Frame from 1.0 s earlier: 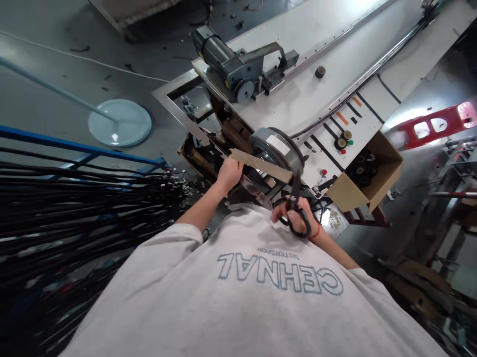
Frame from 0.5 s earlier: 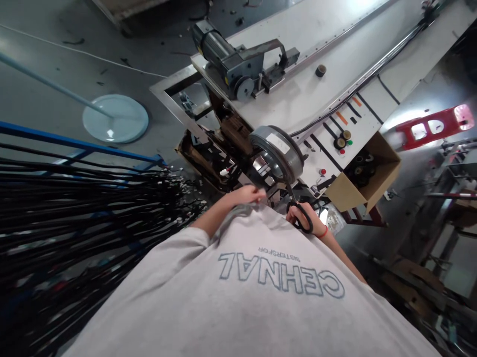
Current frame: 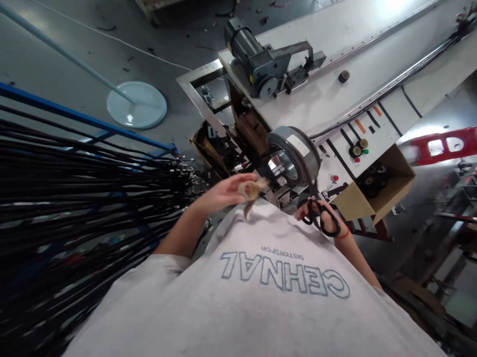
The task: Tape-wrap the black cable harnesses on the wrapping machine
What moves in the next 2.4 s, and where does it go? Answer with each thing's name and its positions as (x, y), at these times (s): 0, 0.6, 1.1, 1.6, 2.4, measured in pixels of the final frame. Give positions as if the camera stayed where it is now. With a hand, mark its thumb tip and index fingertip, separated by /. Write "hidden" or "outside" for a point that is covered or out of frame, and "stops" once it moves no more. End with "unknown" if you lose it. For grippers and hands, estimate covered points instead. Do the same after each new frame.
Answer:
black scissors: (319, 209) (324, 173) (321, 176) stops
black cable harness: hidden (260, 164) (261, 168) (254, 184) (248, 188)
left hand: (249, 197)/(256, 179) (267, 162)/(264, 167) (257, 177)/(255, 178) (257, 180)/(250, 196) (264, 176)/(257, 192)
right hand: (323, 213)/(307, 217) (319, 172)/(323, 179) (260, 171)/(264, 180) (258, 173)/(262, 183) (279, 202)/(281, 208)

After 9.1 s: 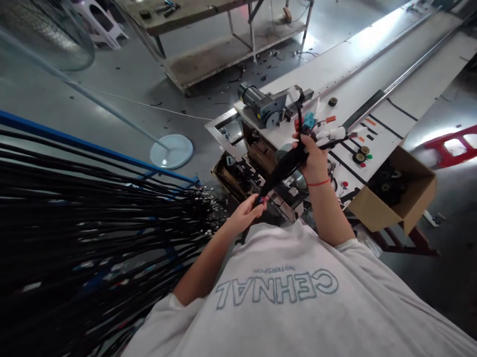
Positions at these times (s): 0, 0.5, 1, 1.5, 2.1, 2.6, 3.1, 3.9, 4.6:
black cable harness: (277, 177) (256, 213) (274, 177) (306, 145) stops
black tape roll: hidden hidden hidden hidden hidden hidden hidden (376, 194) (281, 186)
left hand: (266, 206)/(265, 211) (239, 231)/(234, 239) (269, 177)/(271, 180) (278, 203)/(280, 205) (300, 210)/(301, 210) (354, 190)/(352, 192) (293, 172)/(299, 170) (309, 173)/(313, 169) (297, 193)/(286, 171)
right hand: (303, 133)/(297, 136) (282, 181)/(280, 186) unknown

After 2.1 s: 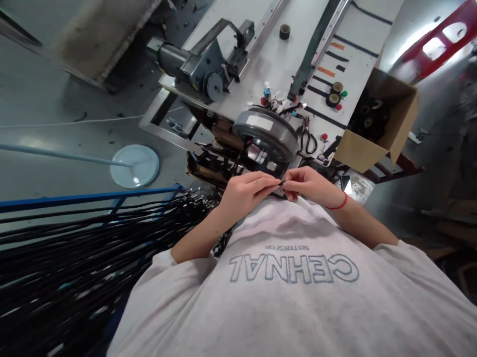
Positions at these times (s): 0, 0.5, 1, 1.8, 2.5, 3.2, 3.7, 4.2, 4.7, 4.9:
black tape roll: hidden hidden hidden (359, 135) (246, 169) (250, 192) (249, 198) (254, 201) (267, 183) (259, 181)
left hand: (276, 188)/(280, 186) (333, 141)/(331, 144) (263, 144)/(267, 139) (280, 138)/(282, 132) (267, 170)/(247, 148) (234, 182)/(237, 172) (237, 177)/(241, 176) (245, 176)/(244, 176) (168, 142)/(173, 138) (235, 185)/(228, 160)
right hand: (279, 186)/(292, 191) (348, 150)/(345, 153) (363, 138)/(365, 144) (360, 130)/(356, 127) (277, 167)/(274, 164) (239, 168)/(240, 182) (237, 171)/(239, 194) (241, 173)/(245, 199) (264, 158)/(257, 179) (260, 158)/(248, 172)

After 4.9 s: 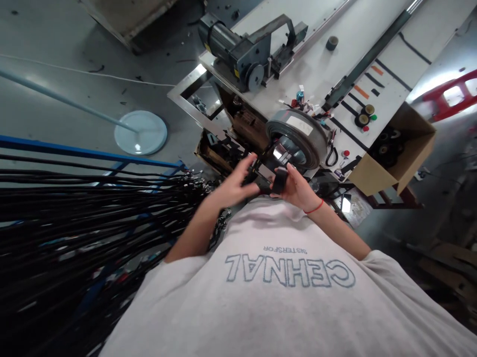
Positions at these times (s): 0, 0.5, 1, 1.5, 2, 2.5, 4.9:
black cable harness: (302, 104) (302, 104) (302, 104) (302, 104) (302, 104) (302, 104) (270, 157)
black tape roll: (279, 181) (272, 181) (276, 186) (285, 183) (280, 177) (270, 182) hidden
left hand: (255, 180)/(252, 153) (284, 194)/(277, 161) (283, 201)/(286, 171) (288, 173)/(288, 174) (287, 178)/(276, 169) (278, 181)/(268, 175) (286, 170)/(279, 172)
right hand: (286, 160)/(270, 170) (283, 182)/(279, 173) (287, 185)/(282, 188) (296, 181)/(295, 184) (294, 176)/(294, 183) (289, 174)/(293, 184) (284, 174)/(277, 157)

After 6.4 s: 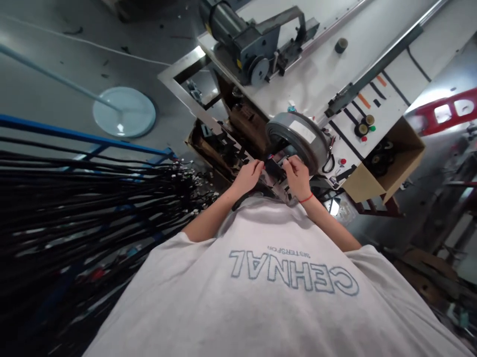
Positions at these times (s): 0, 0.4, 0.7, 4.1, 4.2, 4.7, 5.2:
black cable harness: (267, 161) (273, 166) (274, 165) (230, 197) (235, 193) (252, 180) (252, 180)
left hand: (264, 162)/(264, 171) (267, 170)/(268, 179) (267, 170)/(267, 179) (205, 219)/(207, 228) unknown
right hand: (284, 159)/(287, 172) (278, 151)/(281, 162) (274, 154)/(274, 162) (364, 139)/(361, 132) (364, 137)/(362, 131) (345, 165)/(355, 164) (340, 161)/(348, 168)

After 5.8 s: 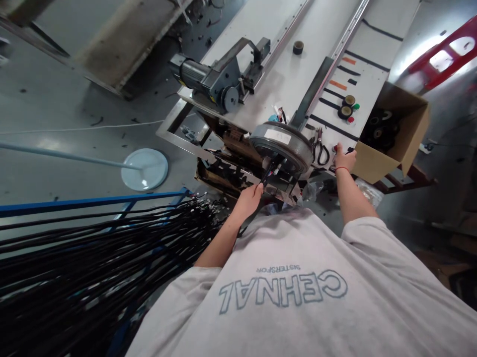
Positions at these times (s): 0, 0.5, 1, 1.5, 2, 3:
black cable harness: (267, 178) (265, 180) (264, 188) (264, 185) (232, 187) (263, 195)
left hand: (261, 183)/(262, 195) (262, 189)/(262, 198) (257, 204)/(256, 213) (260, 202)/(259, 203) (161, 171)/(167, 167) (250, 220)/(253, 226)

